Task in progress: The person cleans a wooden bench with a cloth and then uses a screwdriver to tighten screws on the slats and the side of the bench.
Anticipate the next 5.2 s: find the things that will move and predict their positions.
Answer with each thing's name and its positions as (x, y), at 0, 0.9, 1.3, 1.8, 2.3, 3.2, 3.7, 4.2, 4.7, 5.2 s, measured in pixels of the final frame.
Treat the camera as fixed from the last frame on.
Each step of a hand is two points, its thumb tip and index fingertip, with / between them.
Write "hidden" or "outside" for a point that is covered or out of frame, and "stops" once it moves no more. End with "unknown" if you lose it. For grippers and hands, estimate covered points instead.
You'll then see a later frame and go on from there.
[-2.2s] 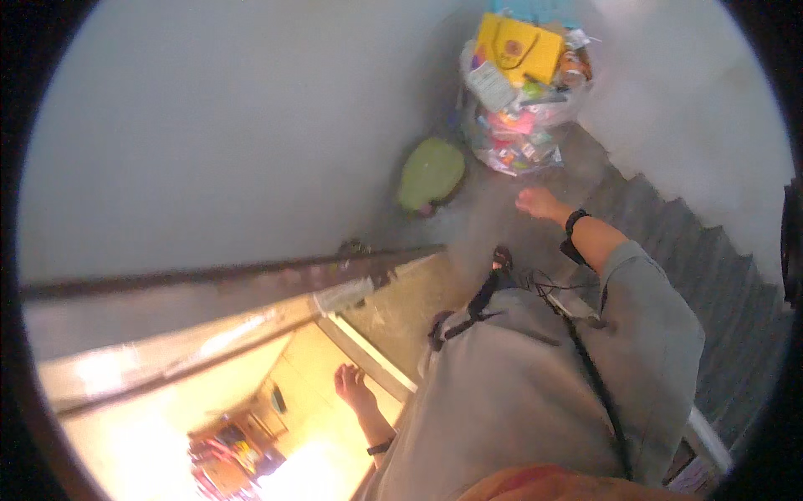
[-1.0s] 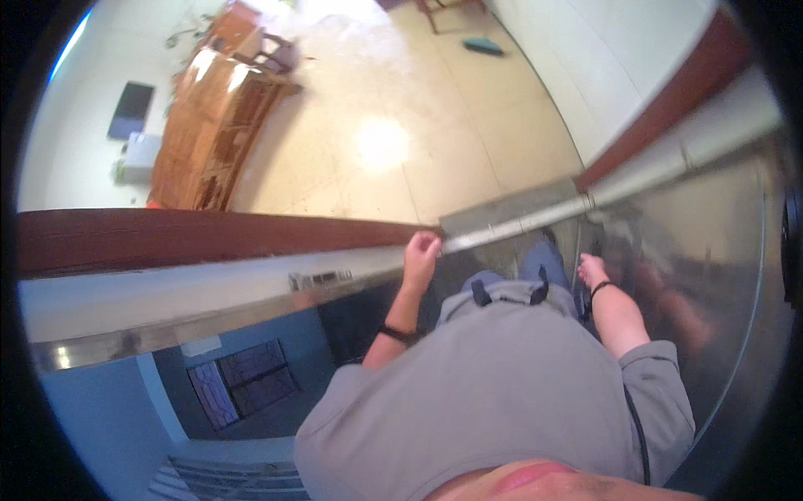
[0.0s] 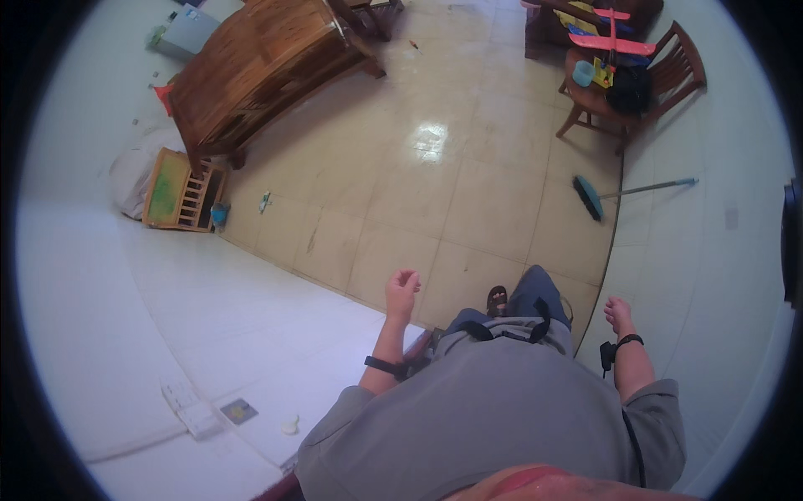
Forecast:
wooden bench-like table with slatted lower shelf: (376, 15) (376, 15) (376, 15) (376, 15) (376, 15) (376, 15) (356, 21) (356, 23) (358, 24) (366, 29)
left hand: (417, 275)/(416, 274) (401, 68)/(401, 70) (408, 10)/(408, 10) outside outside outside/(414, 3) outside/(411, 3) outside/(412, 1) outside outside
right hand: (611, 296)/(609, 300) (545, 38)/(544, 41) (558, 20)/(556, 21) outside outside outside (351, 5)/(357, 9) (349, 5)/(356, 9) (345, 5)/(352, 8) (352, 6)/(359, 9)

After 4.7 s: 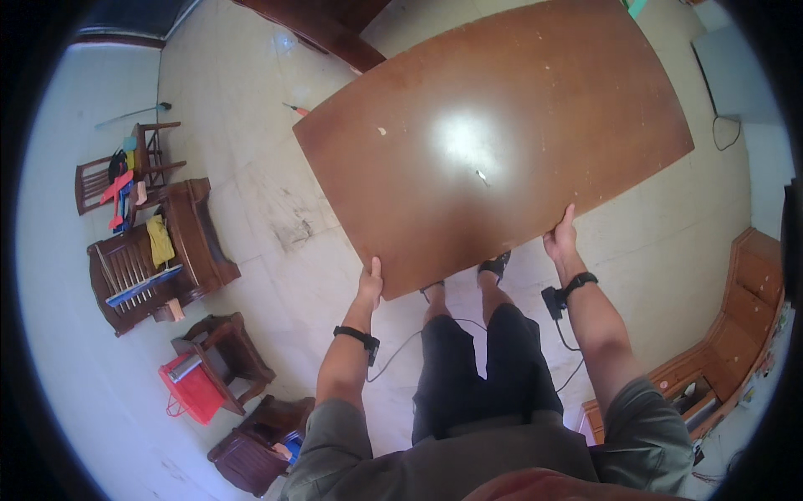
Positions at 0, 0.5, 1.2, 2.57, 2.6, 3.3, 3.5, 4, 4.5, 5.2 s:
wooden bench-like table with slatted lower shelf: (492, 140) (490, 153) (509, 139) (509, 139) (509, 139) (522, 136) (534, 133) (540, 142) (583, 171) (599, 178)
left hand: (374, 257)/(378, 258) (389, 271)/(390, 276) (383, 303)/(369, 312) (618, 219)/(612, 240) (620, 219)/(615, 240) (632, 144)/(631, 176) (634, 133)/(642, 179) (638, 145)/(643, 192) (660, 117)/(650, 156) (669, 194)/(663, 217)
right hand: (573, 204)/(553, 204) (565, 221)/(547, 219) (576, 225)/(570, 227) (690, 120)/(688, 123) (686, 112)/(685, 115) (551, 29)/(540, 26) (552, 38)/(545, 41) (573, 40)/(559, 41) (637, 94)/(616, 87) (691, 208)/(673, 206)

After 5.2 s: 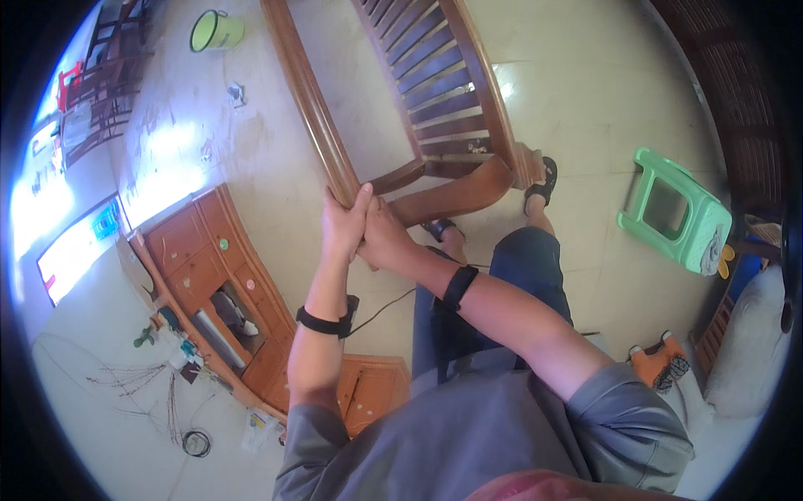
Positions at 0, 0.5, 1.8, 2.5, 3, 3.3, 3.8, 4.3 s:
wooden bench-like table with slatted lower shelf: (408, 106) (390, 109) (353, 112) (366, 115) (378, 117) (362, 83) (337, 60) (337, 60)
left hand: (369, 187)/(343, 187) (393, 202)/(374, 204) (380, 257)/(362, 260) unknown
right hand: (350, 238)/(355, 205) (391, 231)/(395, 214) (645, 208)/(643, 190) (646, 222)/(644, 210) unknown

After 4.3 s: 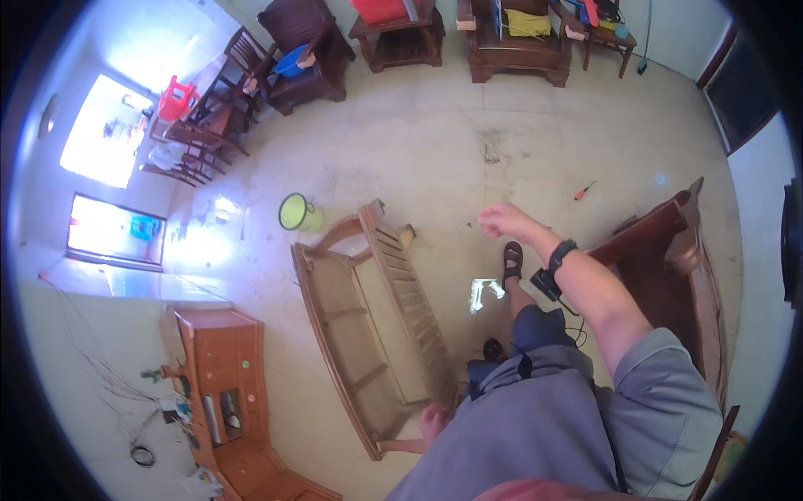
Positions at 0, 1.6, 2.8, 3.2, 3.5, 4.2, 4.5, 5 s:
light blue plastic cup: (621, 30) (621, 30) (621, 30) (621, 30) (621, 30) (604, 31) (573, 13) (516, 2)
left hand: (440, 411)/(439, 406) (452, 71)/(455, 73) (533, 19)/(536, 22) (518, 25)/(517, 29) (545, 44)/(544, 50) (599, 51)/(597, 58) (604, 82)/(604, 86) (615, 115)/(615, 115)
right hand: (481, 221)/(478, 219) (575, 197)/(573, 201) (640, 117)/(639, 120) (614, 41)/(614, 46) (612, 36)/(613, 38) (601, 36)/(605, 37) (578, 18)/(575, 17) (521, 8)/(515, 9)

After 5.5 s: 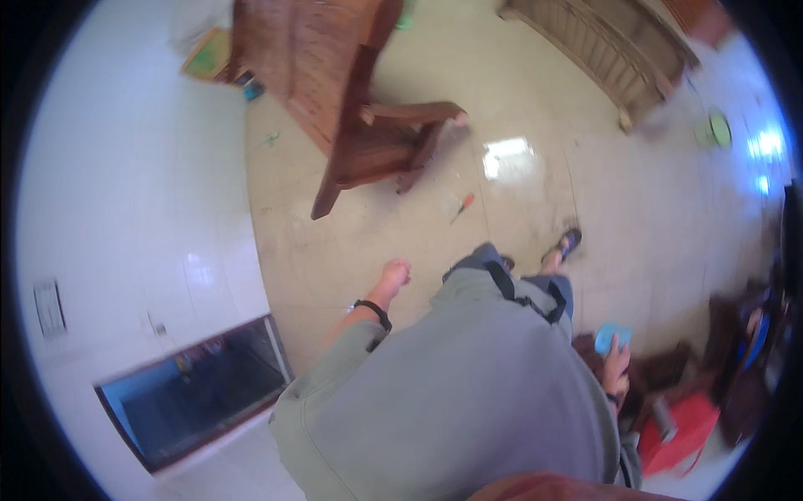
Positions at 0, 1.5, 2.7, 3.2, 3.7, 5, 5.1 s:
light blue plastic cup: (612, 338) (609, 40) outside outside outside stops
left hand: (407, 269)/(407, 269) (504, 90)/(501, 89) outside/(359, 8) outside/(337, 6) outside outside outside
right hand: (614, 335)/(617, 341) (609, 39)/(615, 38) outside outside outside outside outside

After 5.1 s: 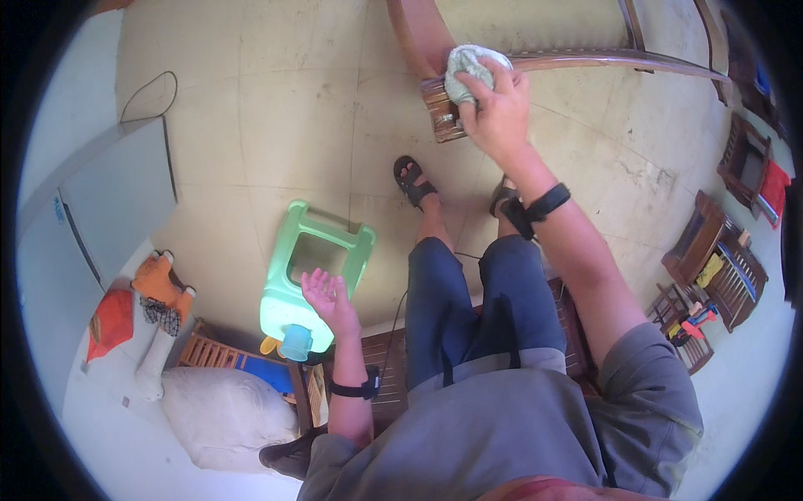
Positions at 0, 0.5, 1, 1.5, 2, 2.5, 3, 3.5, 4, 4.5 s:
pale grey cleaning cloth: (472, 71) (467, 53) (447, 62) outside (626, 66) (585, 62) (646, 66) (696, 69) (721, 84) (740, 106)
left hand: (339, 280)/(306, 273) (341, 280)/(315, 271) (344, 275)/(328, 269) (373, 274)/(353, 268) (399, 180)/(357, 155) (424, 145)/(374, 135) (455, 134)/(388, 108) (593, 214)/(555, 195) (625, 286)/(602, 278) (642, 279)/(627, 273)
right hand: (476, 100)/(466, 78) (487, 58)/(477, 33) (464, 79)/(459, 41) outside (637, 91)/(627, 64) (585, 87)/(578, 69) (639, 90)/(639, 68) (687, 85)/(692, 69) (724, 88)/(724, 75) (744, 110)/(744, 99)

